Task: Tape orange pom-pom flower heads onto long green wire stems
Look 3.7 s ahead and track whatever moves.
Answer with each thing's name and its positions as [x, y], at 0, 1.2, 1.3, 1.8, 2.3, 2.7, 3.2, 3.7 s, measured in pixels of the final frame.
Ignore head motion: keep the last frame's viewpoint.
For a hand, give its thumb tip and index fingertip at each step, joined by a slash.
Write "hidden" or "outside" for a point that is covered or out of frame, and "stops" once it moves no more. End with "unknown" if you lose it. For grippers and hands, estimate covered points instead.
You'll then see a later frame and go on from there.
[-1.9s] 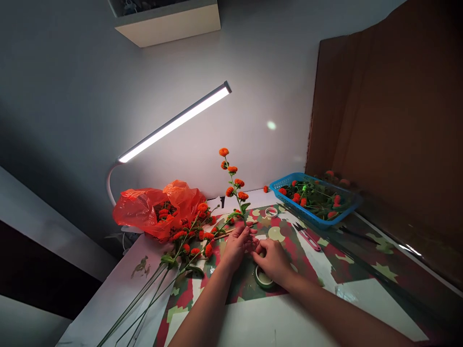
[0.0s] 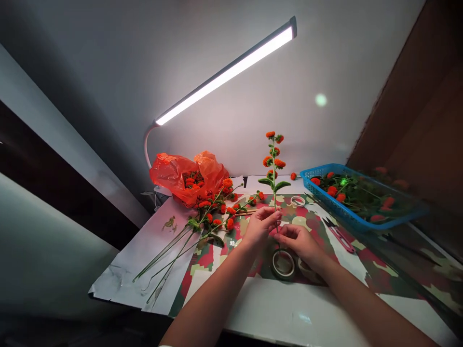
long green stem with orange pom-pom flowers: [275, 191] [273, 185] [274, 185] [275, 184] [275, 186] [270, 184] [267, 182] [265, 180]
roll of green floral tape: [283, 263] [282, 263] [282, 264] [281, 260] [279, 258] stops
left hand: [283, 213]/[278, 213] [281, 213]/[281, 210] [281, 213]/[284, 209] [283, 217]/[280, 207] [282, 214]/[280, 203] [278, 212]/[278, 200] [281, 215]/[276, 205] [276, 211]/[274, 200]

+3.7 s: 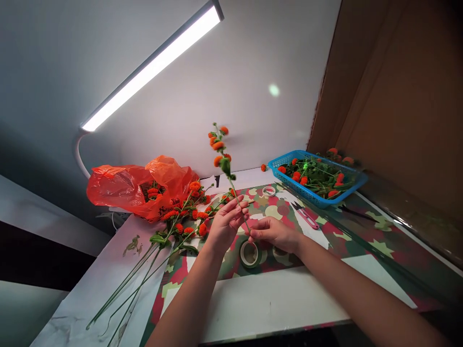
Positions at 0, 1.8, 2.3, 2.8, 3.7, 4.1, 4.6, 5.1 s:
long green stem with orange pom-pom flowers: [229, 178] hidden hidden [237, 171] [237, 173] [232, 170] [237, 173] [234, 174]

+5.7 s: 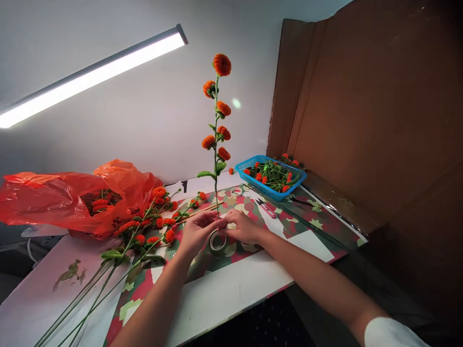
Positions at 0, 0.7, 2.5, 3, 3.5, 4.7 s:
long green stem with orange pom-pom flowers: [216, 169] [213, 188] [219, 192] [221, 194] [222, 193] [189, 259]
roll of green floral tape: [218, 241] [218, 248] [226, 261] [227, 261] hidden [237, 239]
left hand: [221, 223]/[218, 215] [224, 229]/[221, 225] [226, 245]/[221, 255] [223, 244]/[220, 252] [223, 245]/[220, 251] outside
right hand: [220, 233]/[219, 234] [222, 247]/[223, 248] [227, 252]/[230, 258] [226, 250]/[225, 254] unknown

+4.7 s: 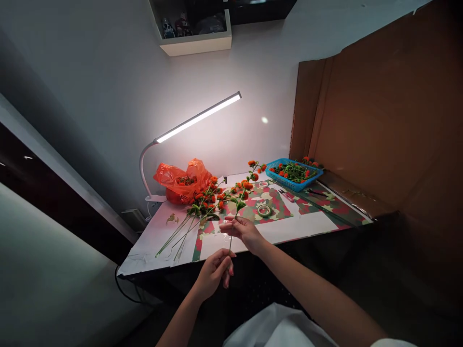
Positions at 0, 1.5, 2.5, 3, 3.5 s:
long green stem with orange pom-pom flowers: [238, 207] [237, 238] [207, 203] hidden hidden
left hand: [230, 257]/[234, 258] [242, 299]/[239, 280] [204, 227]/[203, 225] unknown
right hand: [232, 218]/[225, 220] [236, 260]/[230, 262] unknown

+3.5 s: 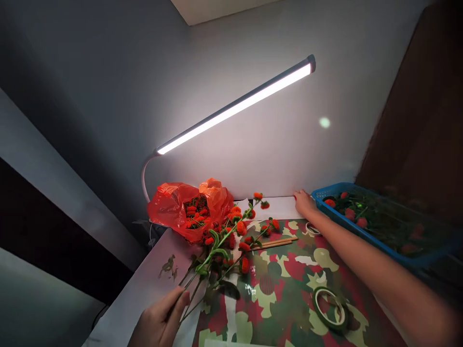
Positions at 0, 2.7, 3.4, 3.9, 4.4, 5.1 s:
single orange pom-pom flower head: hidden [296, 223] [296, 223] [296, 223] [295, 222] [318, 281]
handful of orange pom-pom flower heads: hidden [176, 180] [222, 158] [298, 188] [296, 203] [296, 203]
right hand: [300, 200]/[293, 198] [330, 249]/[322, 249] [332, 248]/[323, 248] [334, 247]/[326, 247] [333, 246]/[324, 245] [317, 258]/[320, 260]

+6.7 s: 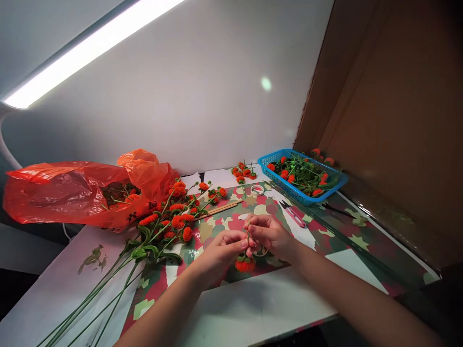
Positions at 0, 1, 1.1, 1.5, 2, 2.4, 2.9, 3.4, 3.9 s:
single orange pom-pom flower head: [245, 263] [249, 262] [253, 255] [247, 264] [246, 260] [246, 264] [245, 256] [235, 231] [233, 235]
left hand: [250, 242]/[253, 250] [251, 239]/[258, 249] [253, 240]/[258, 240] [252, 240]/[255, 249] [255, 243]/[255, 243] [251, 238]/[253, 245] [249, 236]/[257, 239] [240, 227]/[244, 223] [251, 237]/[252, 223]
right hand: [248, 228]/[247, 234] [249, 230]/[251, 239] [248, 228]/[252, 235] [249, 233]/[255, 239] [250, 235]/[260, 238] [247, 231]/[250, 234] [252, 230]/[259, 232] [254, 219]/[259, 208] [258, 216]/[264, 214]

